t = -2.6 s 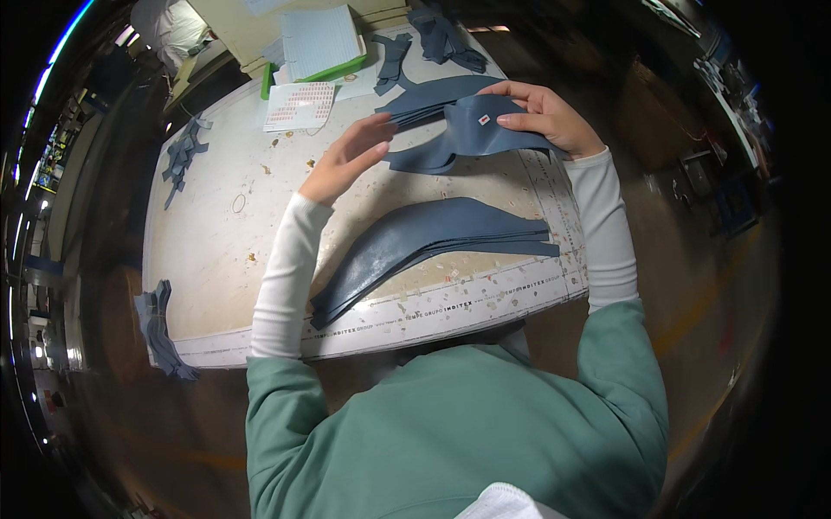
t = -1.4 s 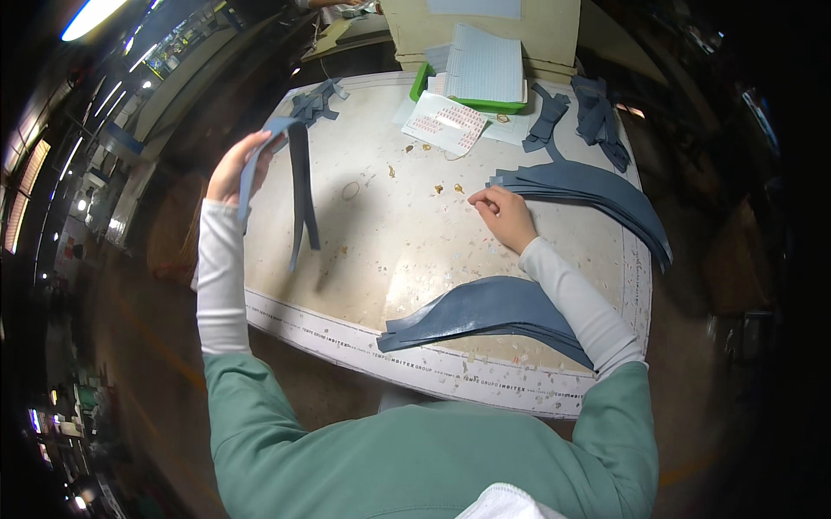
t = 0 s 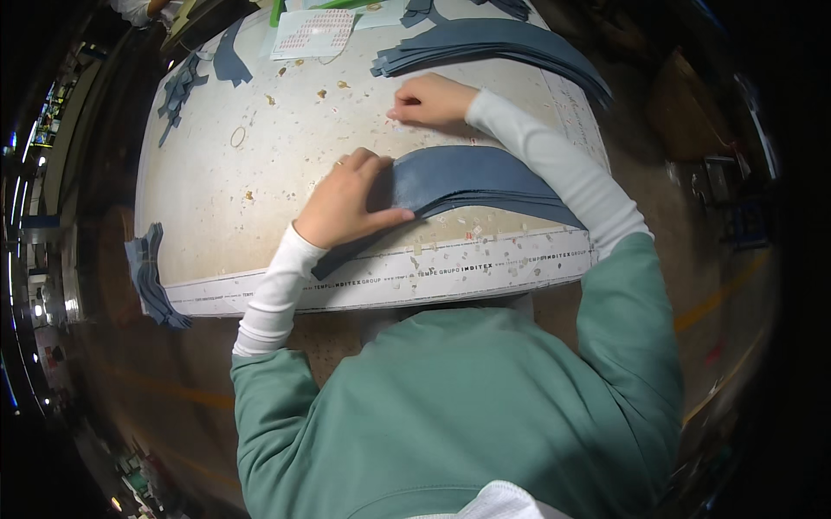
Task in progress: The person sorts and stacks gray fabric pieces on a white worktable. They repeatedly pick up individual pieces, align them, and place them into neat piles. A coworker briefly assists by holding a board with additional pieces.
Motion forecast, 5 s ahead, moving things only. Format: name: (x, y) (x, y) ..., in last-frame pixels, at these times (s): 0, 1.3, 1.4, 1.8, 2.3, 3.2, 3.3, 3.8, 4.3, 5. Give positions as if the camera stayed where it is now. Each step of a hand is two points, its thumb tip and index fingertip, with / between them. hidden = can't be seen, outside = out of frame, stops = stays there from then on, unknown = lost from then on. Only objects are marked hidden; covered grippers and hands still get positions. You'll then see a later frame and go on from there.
glossy stack of large curved fabric pieces: (448, 178) (426, 212) (424, 200) (410, 199) stops
thick stack of large curved fabric pieces: (500, 39) (473, 88) (453, 122) (446, 147) (436, 143) (499, 88) (507, 71) (508, 57) (502, 60) (504, 51)
left hand: (405, 209)/(387, 160) (335, 199)/(332, 188) (344, 175)/(342, 165) (330, 140)/(328, 126) (306, 132)/(309, 124) (449, 104)/(438, 70) (456, 81)/(444, 56) (454, 67)/(424, 53) (441, 99)/(424, 63) (436, 31)/(430, 24)
right hand: (393, 119)/(406, 116) (492, 101)/(507, 95) (477, 147)/(500, 143) (481, 150)/(495, 163) (469, 170)/(487, 151) (537, 112)/(546, 74) (555, 95)/(556, 68) (546, 67)/(552, 58) (548, 89)/(541, 33) (520, 68)/(502, 35)

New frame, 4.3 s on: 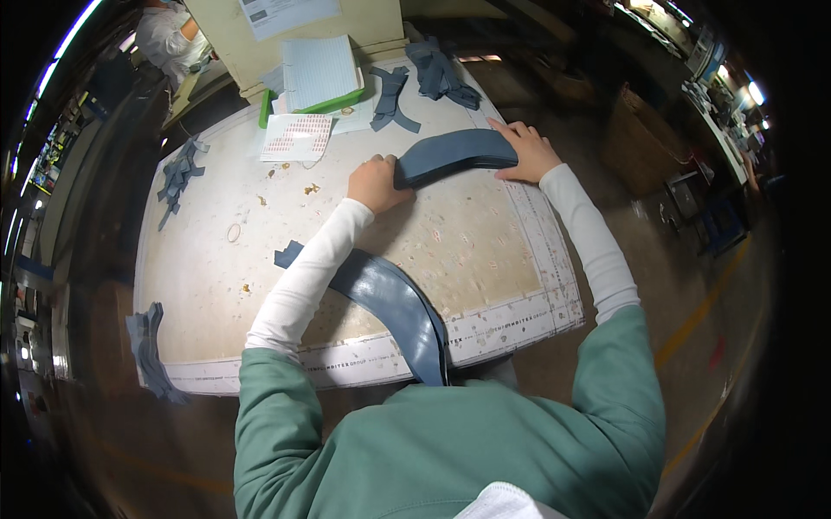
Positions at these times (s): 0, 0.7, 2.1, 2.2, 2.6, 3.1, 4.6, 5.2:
glossy stack of large curved fabric pieces: (393, 296) (393, 296) (392, 297) (392, 298) (369, 288) stops
thick stack of large curved fabric pieces: (457, 153) (459, 143) (451, 110) stops
white sheet of red stickers: (296, 138) (296, 138) (296, 138) (296, 138) (296, 138) (301, 137) (307, 83) (307, 83)
thin rubber band: (234, 232) (234, 232) (234, 232) (234, 232) (234, 226) hidden hidden (268, 211)
left hand: (409, 196)/(392, 163) (401, 129)/(396, 122) (346, 276)/(345, 245) (343, 283)/(339, 254) (239, 231)/(228, 234) (282, 147)/(261, 147) (347, 120)/(348, 112) (264, 224)/(259, 208)
right hand: (501, 171)/(490, 119) (476, 155)/(457, 127) (415, 193)/(410, 182) (393, 214)/(388, 205) (353, 219)/(340, 206) (335, 172)/(327, 163) (336, 149)/(333, 149) (312, 195)/(302, 182)

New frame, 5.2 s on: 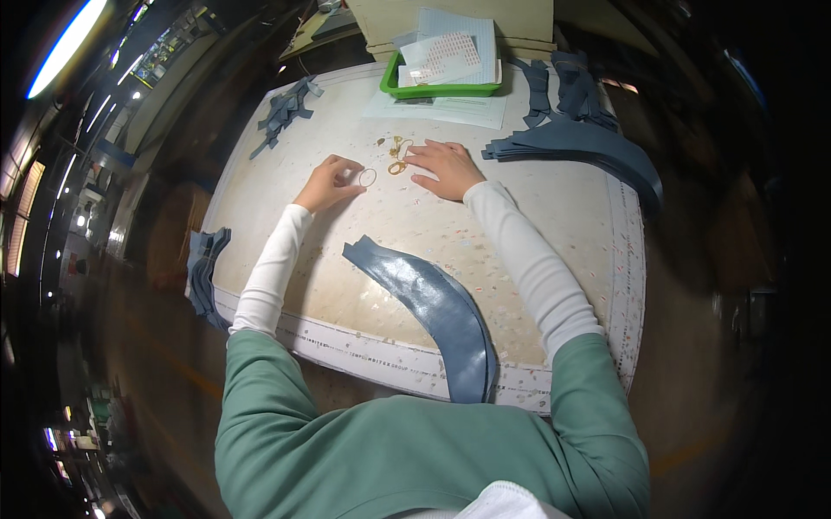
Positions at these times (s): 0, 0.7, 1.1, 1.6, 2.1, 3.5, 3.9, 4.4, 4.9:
glossy stack of large curved fabric pieces: (439, 298) (439, 298) (439, 298) (439, 298) (439, 298) (453, 319) (452, 303) (398, 129) (406, 128)
thin rubber band: (367, 176) (402, 174) (351, 205) (381, 185) hidden hidden hidden hidden hidden
small bunch of yellow rubber bands: (396, 166) hidden hidden hidden (387, 191) hidden hidden (423, 80) (423, 80)
left hand: (360, 188)/(359, 170) (395, 181)/(395, 172) (343, 199)/(343, 194) (409, 150)/(410, 140) (383, 198)/(386, 187) (410, 282)/(418, 256) (405, 245)/(402, 230) (359, 132)/(349, 126) (310, 116)/(279, 103)
right hand: (417, 177)/(411, 160) (446, 154)/(445, 153) (444, 154)/(443, 153) (447, 153)/(446, 152) (446, 154)/(445, 153) (446, 150)/(448, 151) (471, 162)/(470, 160) (485, 170)/(484, 170) (487, 180)/(484, 181)

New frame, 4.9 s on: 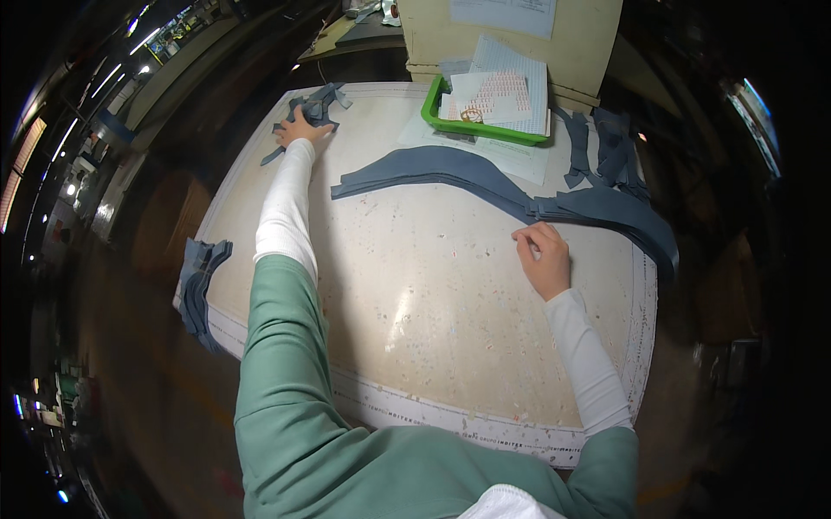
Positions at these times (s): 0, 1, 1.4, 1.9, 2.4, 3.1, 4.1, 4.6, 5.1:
banded pile of fabric strips: (309, 114) (273, 233) (287, 246) stops
bundle of small gray fabric pieces: hidden (293, 214) (307, 241) (426, 212) (479, 292) (407, 247) (497, 354) (499, 343) (499, 343)
yellow rubber band: hidden hidden hidden hidden (458, 243) hidden (587, 297) stops
straight narrow fabric strips: hidden hidden hidden hidden hidden hidden (478, 331) (490, 349) (497, 306)
left hand: (332, 127)/(299, 107) (270, 266)/(258, 248) (304, 247)/(283, 233) (432, 168)/(439, 172) (455, 212)/(474, 214) (380, 196)/(389, 203) (472, 278)/(457, 273) (504, 327)/(484, 319) (488, 296)/(478, 298)
right hand: (523, 237)/(520, 237) (521, 230)/(520, 229) (488, 276)/(484, 271) (359, 337)/(371, 332) (469, 308)/(475, 292) (472, 375)/(479, 368) (512, 315)/(514, 298) (497, 340)/(504, 309) (501, 335)/(506, 287)

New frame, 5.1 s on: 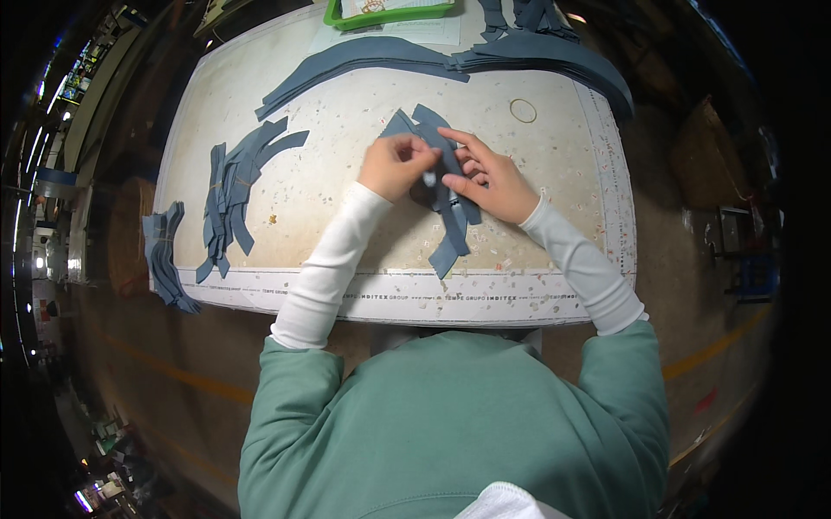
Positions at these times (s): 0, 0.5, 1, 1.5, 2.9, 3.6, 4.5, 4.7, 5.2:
bundle of small gray fabric pieces: (422, 162) (427, 155) (475, 141) (406, 139) (346, 121) (380, 137) (378, 137) (384, 140) (400, 139)
straight narrow fabric strips: (439, 156) (341, 143) stops
left hand: (430, 153)/(422, 160) (358, 117)/(350, 122) (389, 121)/(405, 126) (371, 113)/(405, 102) (322, 108)/(335, 93) (394, 132)/(395, 112) (353, 107)/(392, 111) (356, 108)/(386, 110) (379, 119)/(394, 117)
right hand: (454, 185)/(443, 136) (432, 157)/(434, 134) (476, 112)/(477, 110) (494, 175)/(470, 166) (434, 166)/(436, 131) (428, 142)/(427, 118) (435, 152)/(436, 132) (441, 116)/(436, 106) (420, 151)/(421, 143)

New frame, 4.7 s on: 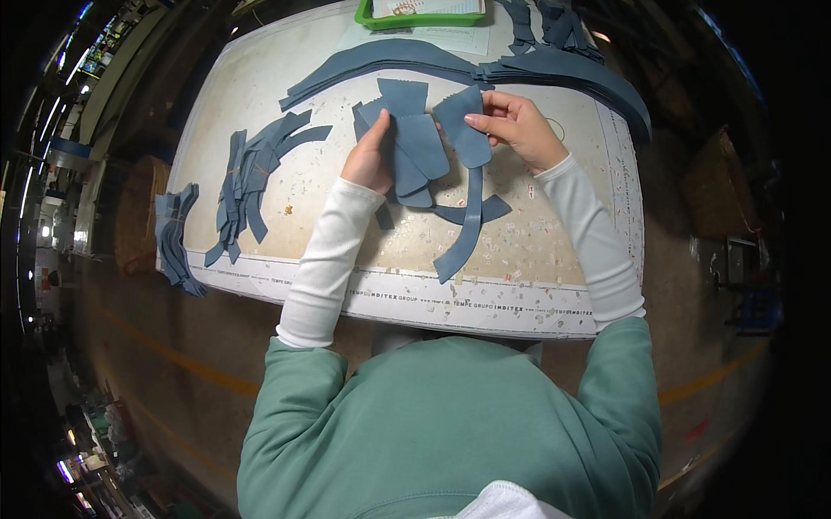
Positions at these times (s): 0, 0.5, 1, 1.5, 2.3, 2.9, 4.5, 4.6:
bundle of small gray fabric pieces: (408, 143) (424, 143) (432, 146) (429, 156) (527, 128) stops
curved fabric strip: (475, 201) (475, 201) (475, 201) (475, 201) (475, 201) (501, 187) (529, 239) (530, 239)
curved fabric strip: (444, 213) (444, 213) (444, 213) (441, 203) (436, 191) (515, 233) stops
left hand: (381, 108)/(410, 113) (404, 121)/(418, 120) (397, 119)/(427, 118) (403, 120)/(433, 122) (435, 191)/(423, 182) (465, 194)/(467, 136) (380, 136)/(349, 141) (381, 137)/(350, 139)
right hand: (465, 124)/(461, 114) (442, 156)/(443, 149) (455, 121)/(448, 118) (431, 148)/(435, 134) (477, 164)/(495, 151) (496, 164)/(493, 150) (529, 268)/(521, 237) (531, 265)/(524, 235)

